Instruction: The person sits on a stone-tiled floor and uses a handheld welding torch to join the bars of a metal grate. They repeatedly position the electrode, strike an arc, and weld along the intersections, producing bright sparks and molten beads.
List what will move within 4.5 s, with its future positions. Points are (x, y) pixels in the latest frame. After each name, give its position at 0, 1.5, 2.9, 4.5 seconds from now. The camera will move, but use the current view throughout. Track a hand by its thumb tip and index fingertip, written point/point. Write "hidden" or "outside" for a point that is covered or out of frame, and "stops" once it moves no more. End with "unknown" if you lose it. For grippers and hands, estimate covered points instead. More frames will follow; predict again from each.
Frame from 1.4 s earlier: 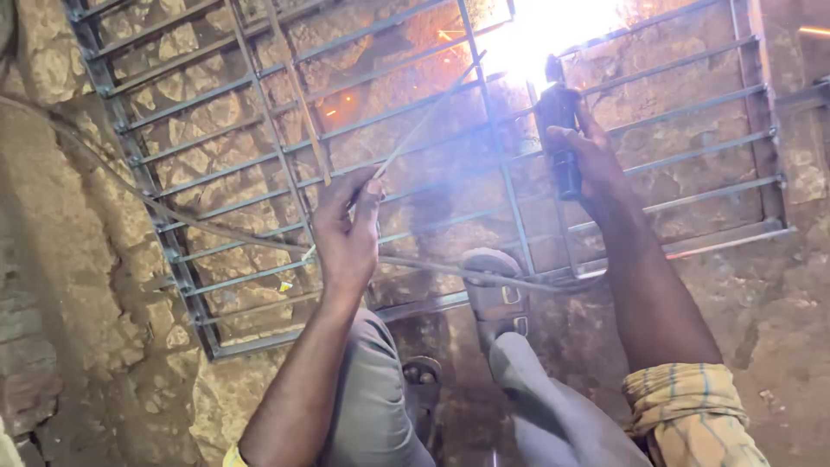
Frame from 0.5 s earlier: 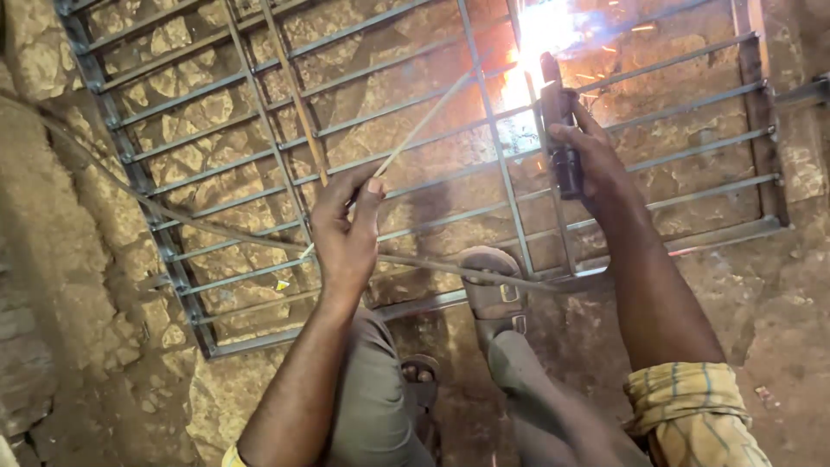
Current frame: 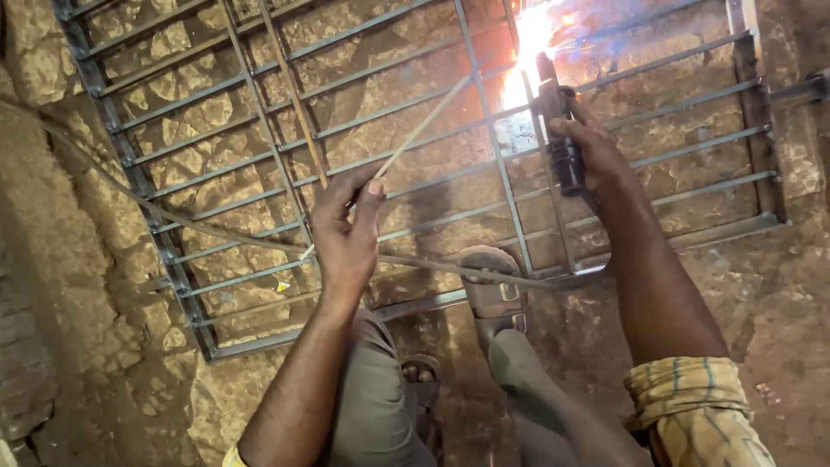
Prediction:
black and blue electrode holder: (555, 117) outside outside (737, 232)
long pale welding electrode: (396, 156) (415, 180) (688, 323) (718, 69)
long dark welding cable: (279, 246) (513, 398) outside (481, 370)
left hand: (375, 184)/(377, 168) (427, 176)/(416, 176) (729, 329)/(710, 330) (513, 286)/(505, 277)
right hand: (555, 123)/(552, 94) outside outside/(797, 336) (666, 302)/(729, 232)

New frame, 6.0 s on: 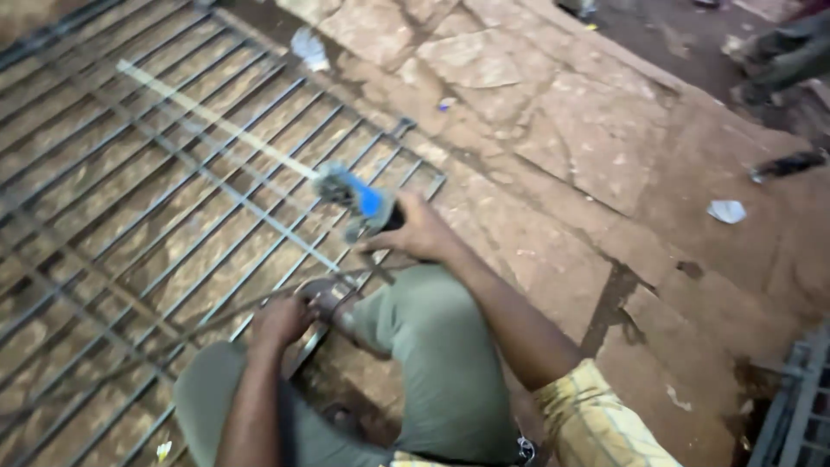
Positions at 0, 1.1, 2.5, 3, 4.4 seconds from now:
black and blue electrode holder: (366, 208) (355, 203) (354, 201) (350, 206) (348, 209)
long pale welding electrode: (218, 119) (243, 112) (245, 113) (246, 117) (240, 129)
long dark welding cable: (214, 319) (273, 318) stops
left hand: (317, 314)/(308, 301) (321, 333)/(312, 304) (325, 334)/(313, 314) (366, 350)/(363, 339) (374, 365)/(375, 362)
right hand: (362, 248)/(371, 216) (350, 243)/(362, 209) (349, 241)/(359, 207) stops

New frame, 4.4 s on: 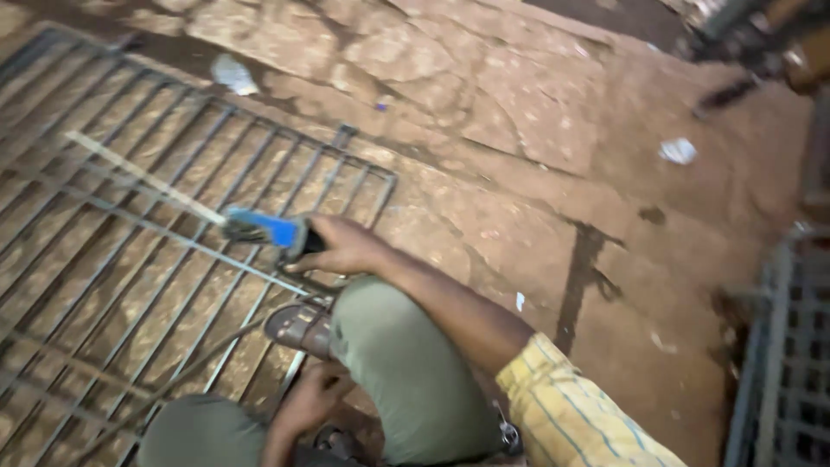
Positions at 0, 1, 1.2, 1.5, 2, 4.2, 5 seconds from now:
black and blue electrode holder: (283, 235) (269, 227) (261, 227) (288, 214) (291, 225) (232, 254) (208, 228)
long pale welding electrode: (145, 176) (168, 179) (160, 180) (199, 156) (179, 167) (153, 230) (135, 142)
long dark welding cable: (201, 363) (201, 363) (201, 363) (153, 402) (91, 453) hidden (181, 329)
left hand: (349, 383)/(351, 379) (332, 370)/(337, 357) (304, 347)/(303, 329) (254, 295)/(247, 278) (260, 325)/(251, 312) unknown
right hand: (292, 272)/(290, 232) (282, 261)/(283, 217) (275, 263)/(280, 218) (299, 253)/(304, 220) (297, 256)/(292, 230) (247, 265)/(248, 245) (219, 250)/(223, 213)

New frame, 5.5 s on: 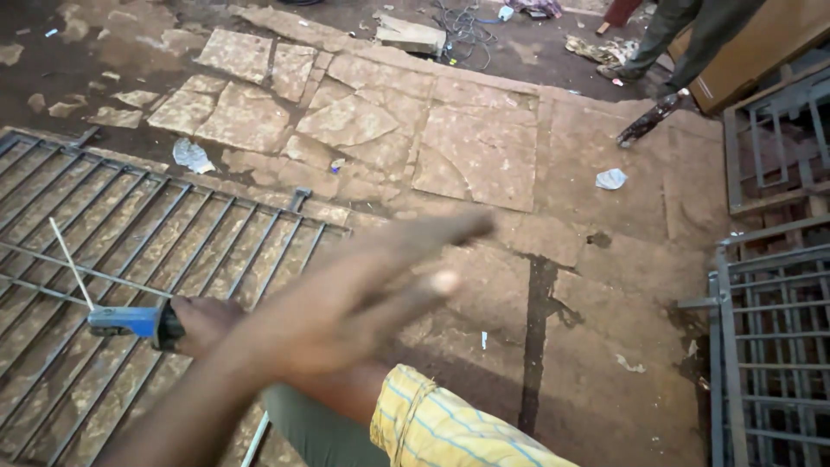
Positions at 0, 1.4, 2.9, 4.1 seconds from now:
black and blue electrode holder: (156, 324) (218, 290) (206, 288) (198, 288)
long pale welding electrode: (71, 263) (151, 239) (137, 242) (126, 244)
left hand: (446, 285)/(479, 217) outside/(26, 388) (138, 439)/(117, 428) (154, 434)/(136, 426)
right hand: (194, 342)/(193, 308) (231, 312)/(234, 277) (232, 303)/(224, 273) (225, 303)/(216, 271)

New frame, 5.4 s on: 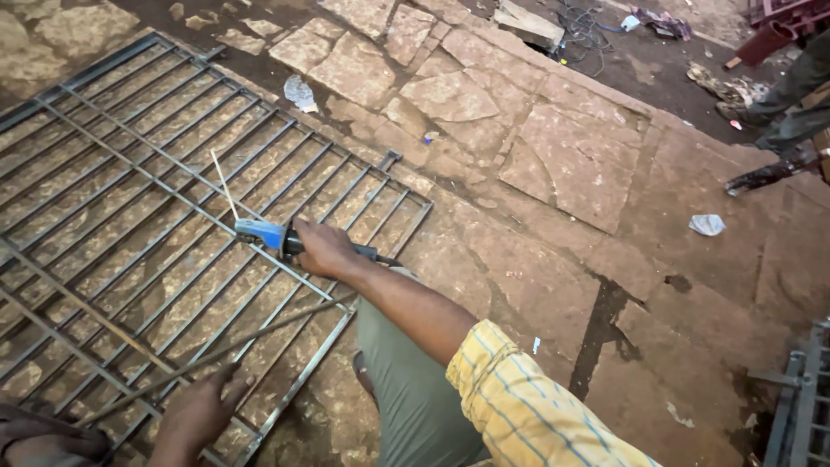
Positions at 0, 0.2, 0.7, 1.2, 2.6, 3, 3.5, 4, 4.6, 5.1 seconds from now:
black and blue electrode holder: (281, 239) (286, 251) (287, 329) (290, 341) (307, 347) (313, 348) (315, 350) (309, 349) (313, 348) (319, 334)
long pale welding electrode: (224, 184) (224, 204) (212, 312) (230, 315) hidden (262, 336) (261, 336) (261, 336) (266, 335) (268, 309)
left hand: (250, 380)/(236, 362) (215, 381)/(201, 358) (209, 400)/(180, 382) (235, 386)/(210, 380) (254, 391)/(234, 387) (255, 394)/(239, 396) (245, 399)/(238, 398) (258, 394)/(241, 403) (257, 394)/(239, 396) (259, 399)/(237, 390)
right hand: (301, 257)/(299, 229) (301, 274)/(298, 249) (304, 336)/(286, 305) (308, 350)/(293, 315) (321, 359)/(309, 322) (328, 358)/(312, 323) (331, 351)/(316, 327) (321, 356)/(310, 326) (328, 349)/(317, 330) (332, 343)/(317, 313)

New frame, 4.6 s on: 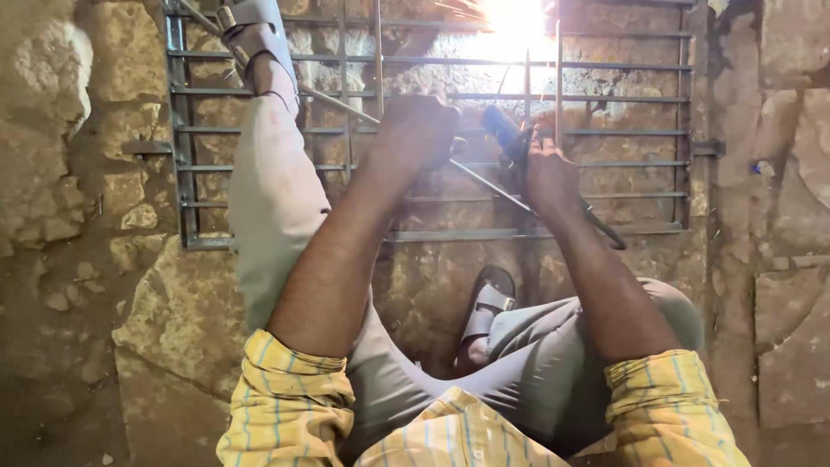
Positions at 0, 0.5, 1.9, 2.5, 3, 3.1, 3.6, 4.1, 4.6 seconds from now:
black and blue electrode holder: (515, 143) (532, 138) (535, 128) (546, 118) (579, 118) (584, 115) (660, 67) (670, 90) (716, 84)
long pale welding electrode: (503, 78) (534, 55) (535, 59) hidden hidden hidden outside outside outside
left hand: (461, 148)/(446, 124) (458, 153)/(450, 117) (455, 151)/(449, 118) (462, 141)/(458, 104) (480, 135)/(485, 82) (483, 135)/(489, 81) (474, 108)/(482, 60) (421, 93)/(426, 50) (428, 94)/(433, 47)
right hand: (523, 162)/(537, 134) (529, 159)/(556, 120) (535, 149)/(562, 111) (550, 144)/(568, 109) (578, 146)/(614, 109) (579, 146)/(617, 108) (627, 114)/(707, 66) (648, 134)/(711, 86) (687, 122)/(729, 96)

